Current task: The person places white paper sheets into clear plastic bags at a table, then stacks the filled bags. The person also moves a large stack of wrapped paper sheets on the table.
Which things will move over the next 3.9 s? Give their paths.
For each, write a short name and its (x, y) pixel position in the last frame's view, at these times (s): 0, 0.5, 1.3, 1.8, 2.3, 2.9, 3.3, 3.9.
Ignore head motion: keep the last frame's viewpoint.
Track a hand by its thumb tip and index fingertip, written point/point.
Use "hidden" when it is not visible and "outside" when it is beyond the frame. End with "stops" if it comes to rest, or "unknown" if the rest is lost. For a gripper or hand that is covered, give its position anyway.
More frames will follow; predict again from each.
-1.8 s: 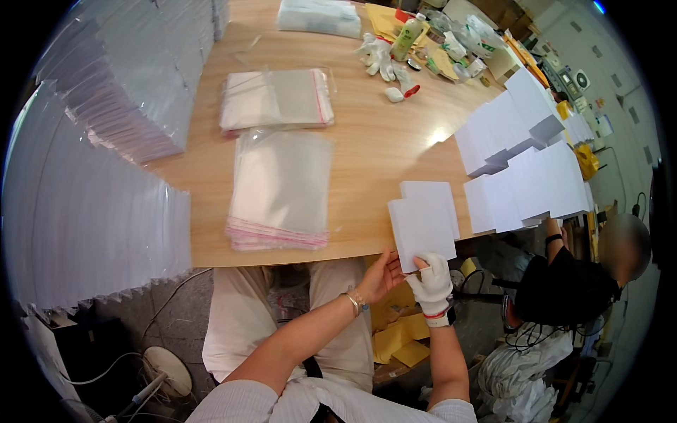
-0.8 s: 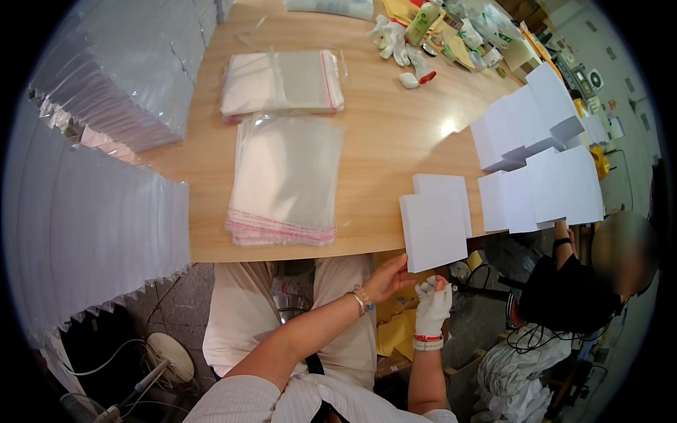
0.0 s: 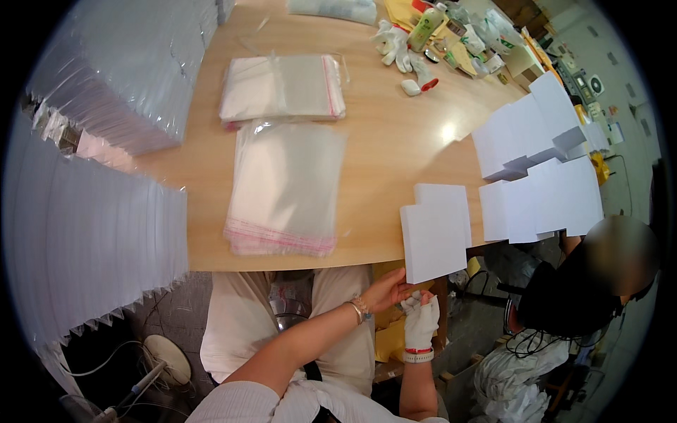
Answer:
bundle of white paper sheets: (435, 241) (433, 242) (398, 288) (331, 258) (350, 229) (354, 246) (338, 271) (345, 256)
clear plastic bag: (286, 184) (286, 184) (286, 184) (292, 178) (295, 174) (302, 188) (329, 253) (344, 249)
left hand: (402, 268)/(414, 270) (403, 267)/(408, 266) (271, 211)/(274, 200) (284, 205)/(286, 197) (284, 201)/(271, 207) (311, 253)/(309, 241) (332, 290)/(333, 280) (336, 298)/(339, 286)
right hand: (428, 295)/(423, 292) (439, 288)/(425, 282) (423, 320)/(421, 288) (365, 278)/(355, 262) (384, 248)/(374, 236) (377, 274)/(368, 269) (366, 297)/(355, 282) (351, 300)/(349, 294)

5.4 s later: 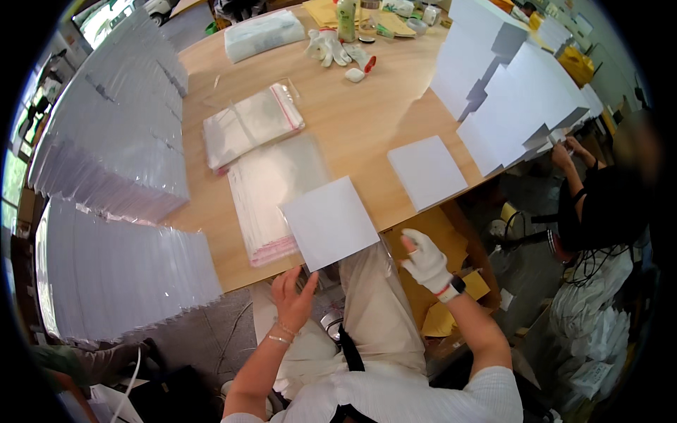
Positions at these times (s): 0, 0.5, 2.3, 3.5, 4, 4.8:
bundle of white paper sheets: (330, 223) (330, 225) (49, 244) (38, 266) stops
bundle of white paper sheets: (427, 172) (427, 172) (427, 172) (434, 180) (356, 251) (346, 215)
clear plastic bag: (333, 229) (331, 229) (48, 244) (38, 266) stops
left hand: (308, 283)/(310, 274) (312, 283)/(310, 279) (49, 305)/(38, 282) (284, 219)/(283, 215) (299, 209)/(296, 207) (296, 220)/(297, 218)
right hand: (402, 255)/(404, 244) (388, 242)/(394, 240) (99, 250)/(95, 243) (454, 201)/(446, 200) (397, 250)/(388, 234) (382, 217)/(379, 216)

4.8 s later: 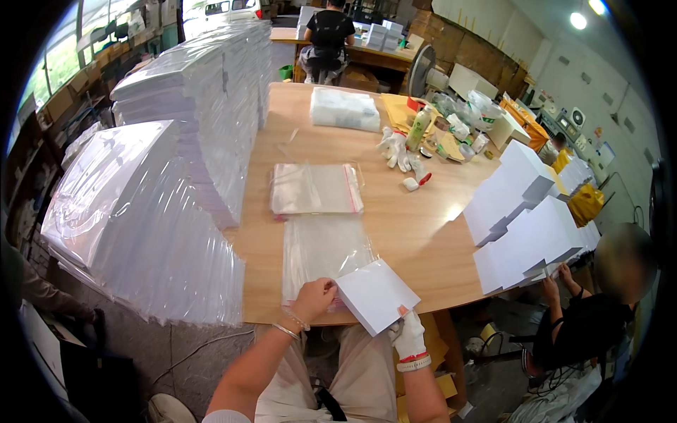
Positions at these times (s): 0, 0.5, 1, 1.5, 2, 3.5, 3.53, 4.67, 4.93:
bundle of white paper sheets: (377, 296) (379, 313) (364, 327) (364, 323) (358, 301) (356, 303) (354, 303) (248, 223) (99, 165)
clear plastic bag: (330, 257) (343, 266) (356, 309) (362, 316) (359, 313) (357, 304) (355, 304) (249, 221) (105, 162)
left hand: (335, 286)/(333, 284) (345, 312)/(344, 305) (357, 360)/(358, 354) (358, 362)/(358, 359) (338, 356)/(338, 348) (315, 332)/(314, 333) (313, 329)/(312, 332) (162, 306)/(154, 276) (68, 178)/(84, 171)
right hand: (404, 306)/(400, 304) (400, 331)/(395, 328) (385, 348)/(382, 341) (377, 349)/(375, 345) (373, 359)/(368, 355) (392, 321)/(394, 326) (390, 318)/(393, 325) (356, 269)/(342, 236) (141, 172)/(137, 172)

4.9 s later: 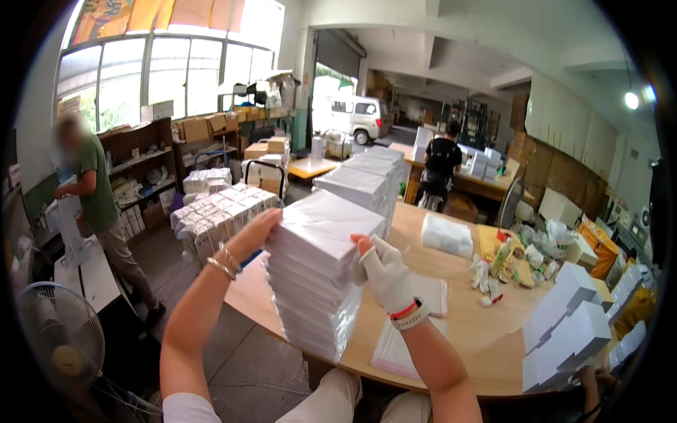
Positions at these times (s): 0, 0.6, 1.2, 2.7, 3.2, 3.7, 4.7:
bundle of white paper sheets: (326, 224) (327, 231) (322, 233) (332, 229) (291, 229) (295, 215) (318, 206)
clear plastic bag: (326, 224) (327, 231) (322, 233) (332, 229) (291, 229) (295, 215) (318, 206)
tall stack of wrapped paper: (317, 280) (321, 282) (317, 279) (322, 286) (305, 274) (305, 261) (322, 245)
left hand: (279, 214)/(284, 216) (270, 226)/(284, 224) (235, 233)/(264, 221) (288, 339)/(294, 329) (287, 329)/(291, 326) (294, 321)/(295, 314) (257, 206)/(279, 210)
right hand: (368, 241)/(355, 240) (386, 214)/(374, 223) (398, 231)/(379, 232) (357, 345)/(340, 338) (350, 327)/(341, 327) (339, 317)/(339, 315) (372, 253)/(376, 246)

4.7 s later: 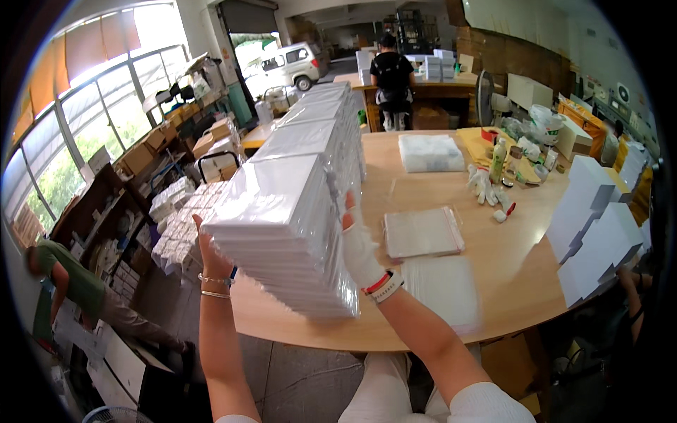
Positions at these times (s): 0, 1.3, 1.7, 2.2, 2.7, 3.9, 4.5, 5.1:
bundle of white paper sheets: (264, 194) (249, 206) (254, 202) (277, 204) (265, 205) (299, 122) (300, 115) (300, 115)
clear plastic bag: (264, 194) (249, 206) (254, 202) (277, 204) (265, 205) (299, 122) (300, 115) (300, 115)
tall stack of wrapped paper: (286, 243) (284, 246) (286, 243) (292, 238) (289, 246) (314, 166) (319, 169) (319, 169)
tall stack of wrapped paper: (312, 157) (308, 170) (310, 168) (317, 161) (315, 175) (337, 128) (342, 141) (342, 141)
tall stack of wrapped paper: (323, 122) (320, 129) (320, 125) (328, 121) (322, 128) (343, 111) (350, 123) (350, 123)
tall stack of wrapped paper: (332, 97) (329, 102) (329, 99) (336, 96) (330, 101) (347, 92) (355, 103) (355, 103)
left hand: (199, 227)/(226, 218) (279, 298)/(301, 288) (279, 291)/(301, 279) (291, 305)/(307, 301) (298, 275)/(314, 275) (300, 221)/(314, 222) (332, 290)/(329, 277) (337, 281)/(330, 270)
right hand: (351, 222)/(353, 209) (333, 328)/(328, 316) (334, 327)/(328, 318) (344, 325)/(340, 317) (342, 312)/(341, 306) (339, 244)/(341, 248) (453, 367)/(455, 366) outside

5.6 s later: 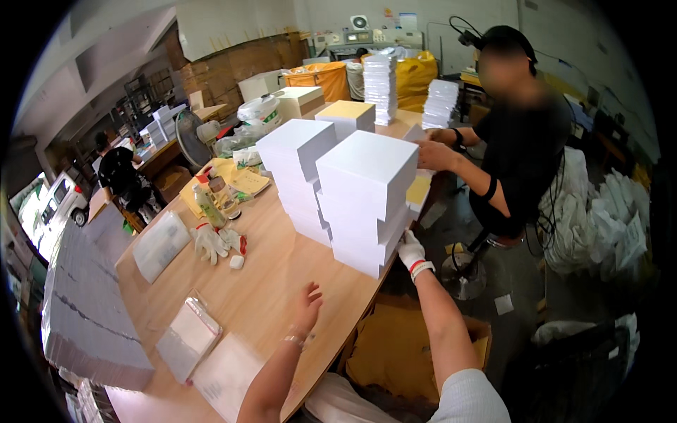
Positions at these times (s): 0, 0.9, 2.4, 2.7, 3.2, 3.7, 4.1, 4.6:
tall staggered stack of white paper: (366, 203) (361, 221) (334, 276) stops
pile of clear bags with pink strips: (231, 375) (231, 375) (245, 379) (240, 385) stops
bundle of white paper sheets: (367, 157) (357, 179) (300, 267) (300, 267) (317, 245) (333, 273) (361, 227) (300, 410)
left hand: (326, 296)/(317, 277) (349, 276)/(337, 259) (271, 413)/(248, 407) outside outside outside (267, 388)/(264, 386) (260, 390)/(259, 386)
right hand: (413, 230)/(413, 222) (398, 257)/(397, 248) (278, 360)/(270, 352) (347, 350)/(344, 344) (382, 271)/(374, 258) (405, 305)/(406, 278) (421, 203)/(406, 196) (321, 390)/(317, 382)

